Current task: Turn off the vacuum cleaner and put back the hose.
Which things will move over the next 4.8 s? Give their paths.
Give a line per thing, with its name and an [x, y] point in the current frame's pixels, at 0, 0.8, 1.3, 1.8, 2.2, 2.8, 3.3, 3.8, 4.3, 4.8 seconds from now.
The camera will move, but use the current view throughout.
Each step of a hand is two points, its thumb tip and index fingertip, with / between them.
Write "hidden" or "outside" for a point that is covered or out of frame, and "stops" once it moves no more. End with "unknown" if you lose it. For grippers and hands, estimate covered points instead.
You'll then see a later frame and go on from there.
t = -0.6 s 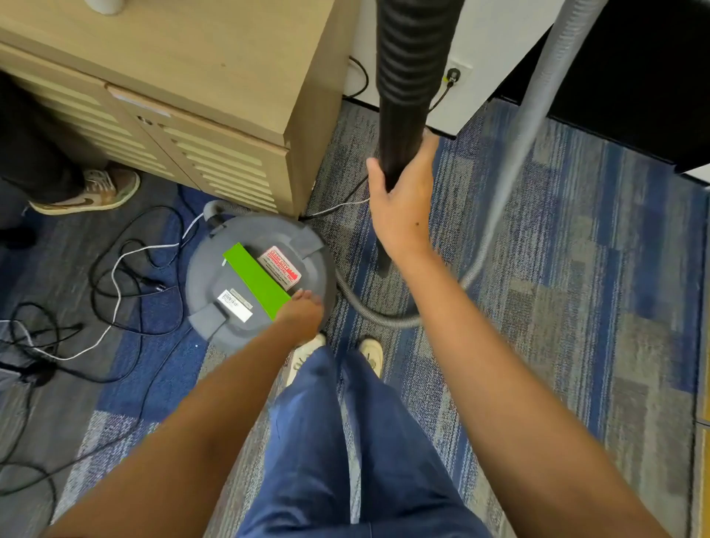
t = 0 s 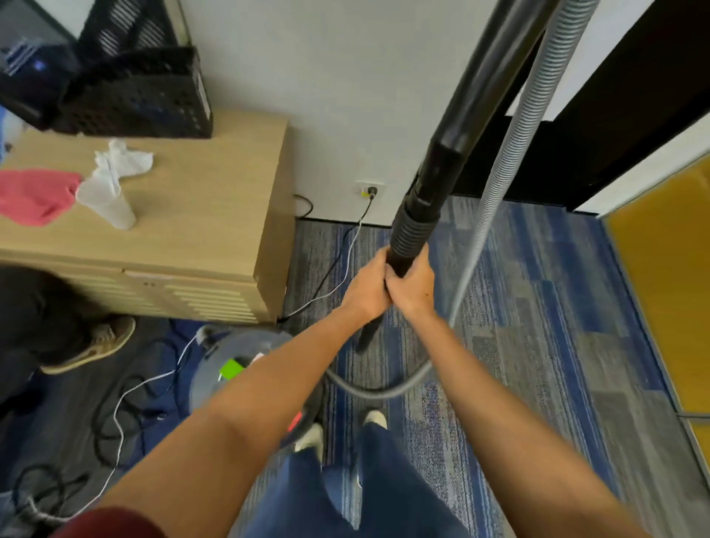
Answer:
black vacuum wand with grey hose: [413, 227] [532, 121] [528, 7] outside outside outside outside outside outside outside
left hand: [400, 283]/[396, 261] [545, 134]/[535, 117] [541, 24]/[525, 6] [444, 1]/outside [416, 15]/outside outside outside outside outside outside
right hand: [384, 263]/[399, 245] [541, 78]/[561, 54] outside outside outside outside outside outside outside outside

